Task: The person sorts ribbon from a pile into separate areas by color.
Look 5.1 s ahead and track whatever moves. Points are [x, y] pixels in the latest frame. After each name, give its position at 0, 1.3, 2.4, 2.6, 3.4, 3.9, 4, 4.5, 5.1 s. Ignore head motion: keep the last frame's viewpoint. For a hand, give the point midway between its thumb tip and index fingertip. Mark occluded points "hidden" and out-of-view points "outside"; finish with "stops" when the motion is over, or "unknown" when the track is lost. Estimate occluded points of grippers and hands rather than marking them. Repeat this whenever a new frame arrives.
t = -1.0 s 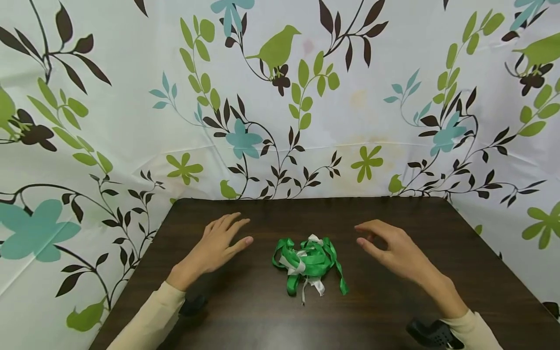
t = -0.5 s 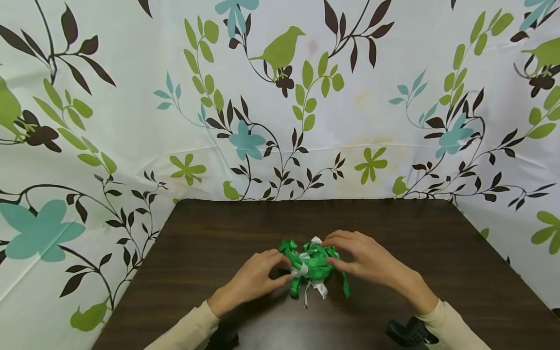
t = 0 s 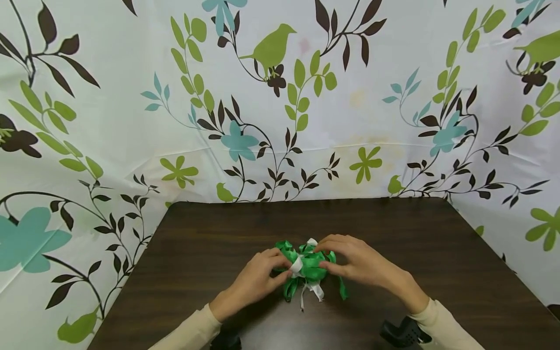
white satin ribbon: [297, 265] [295, 249] [314, 235] [316, 229] [316, 214] [309, 211] [309, 210] stops
left hand: [291, 277] [285, 253] [263, 239] [257, 233] [232, 211] [223, 211] stops
right hand: [315, 265] [325, 264] [376, 238] [382, 233] [397, 225] [396, 215] [395, 212] [384, 208] [388, 202]

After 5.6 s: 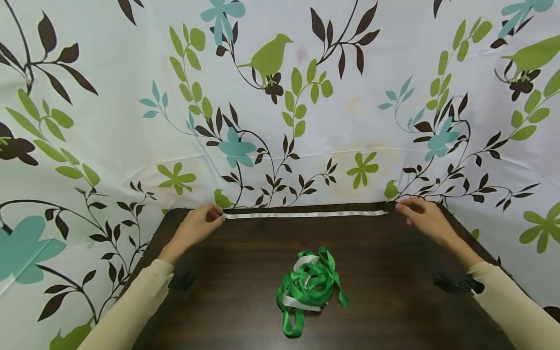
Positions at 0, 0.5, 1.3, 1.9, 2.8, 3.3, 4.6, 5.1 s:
white satin ribbon: [299, 305] [299, 305] [305, 255] [310, 242] [319, 226] [322, 226] [304, 206] [310, 217]
left hand: [219, 217] [247, 245] [259, 255] [307, 264] [262, 240] [242, 221] [219, 202] [227, 215]
right hand: [399, 208] [342, 244] [313, 257] [312, 242] [345, 232] [369, 235] [399, 216] [393, 216]

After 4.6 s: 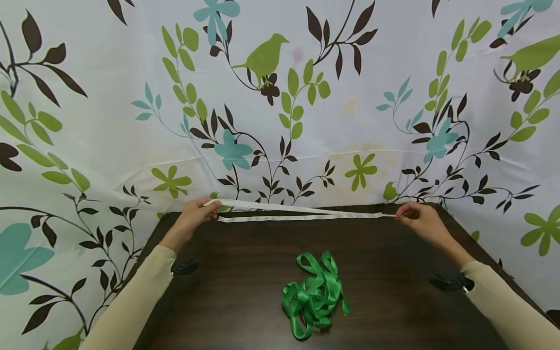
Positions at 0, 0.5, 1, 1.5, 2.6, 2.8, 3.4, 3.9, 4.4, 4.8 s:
white satin ribbon: [302, 209] [308, 220] stops
green satin ribbon: hidden hidden hidden hidden [319, 295] [319, 294] [313, 279] [304, 263] [300, 257] [299, 244]
left hand: [215, 206] [223, 218] [215, 218] [230, 230] [314, 302] [313, 298] [292, 282] [259, 260] [246, 234] [220, 209]
right hand: [399, 219] [392, 218] [404, 213] [402, 228] [327, 305] [323, 305] [333, 292] [345, 275] [342, 289] [359, 283]

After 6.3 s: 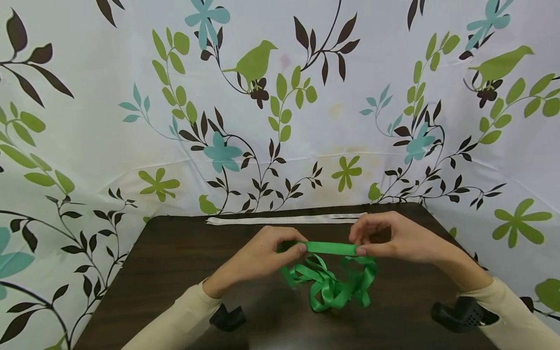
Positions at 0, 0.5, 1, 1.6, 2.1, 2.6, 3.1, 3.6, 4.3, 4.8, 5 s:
green satin ribbon: [331, 249] [310, 240] [281, 237] [271, 256] [284, 250] [278, 244] [282, 234] [294, 225] [287, 235] [286, 237] [272, 245]
left hand: [307, 253] [263, 238] [230, 222] [250, 235] [269, 238] [249, 223] [216, 217] [204, 221] [198, 240] [190, 241] [189, 231]
right hand: [357, 251] [372, 255] [390, 253] [334, 245] [285, 255] [306, 285] [354, 260] [387, 234] [372, 236] [383, 234] [383, 229]

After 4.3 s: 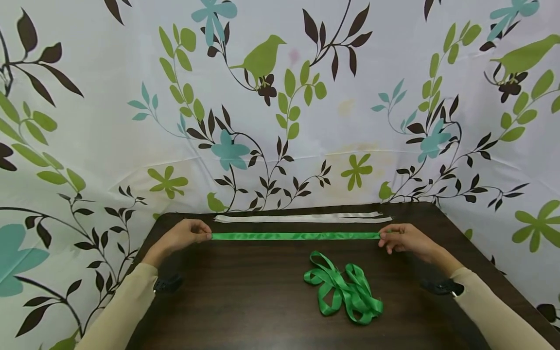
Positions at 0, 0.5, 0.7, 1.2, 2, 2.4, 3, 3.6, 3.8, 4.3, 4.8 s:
green satin ribbon: [326, 278] [326, 278] [326, 278] [326, 278] [326, 277] [318, 266] [331, 230] [302, 243] [296, 245] [288, 249] [290, 252]
left hand: [205, 238] [198, 239] [197, 229] [238, 236] [277, 256] [310, 247] [273, 235] [232, 225] [218, 221] [197, 222] [190, 223]
right hand: [382, 237] [394, 235] [394, 230] [336, 252] [321, 249] [321, 230] [337, 226] [334, 265] [339, 272] [368, 282] [399, 299]

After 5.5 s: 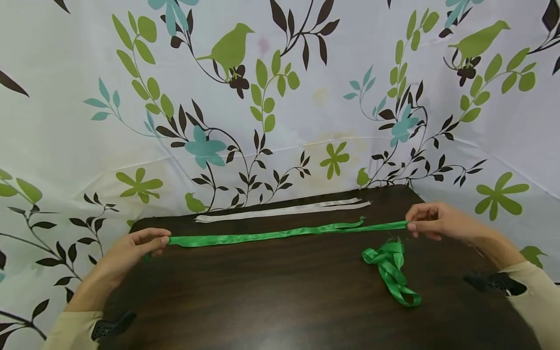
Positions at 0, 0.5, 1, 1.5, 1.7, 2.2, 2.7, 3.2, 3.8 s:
green satin ribbon: [284, 234] [276, 242] [273, 249] stops
green satin ribbon: [392, 272] [392, 272] [392, 272] [392, 272] [392, 272] [462, 276] [485, 331] [462, 273] [408, 231]
left hand: [162, 240] [169, 252] [160, 252] [162, 239] [180, 241] [245, 238] [360, 225] [354, 227] [289, 210]
right hand: [412, 230] [392, 231] [388, 233] [407, 247] [400, 250] [411, 233] [375, 233] [391, 235] [437, 226]

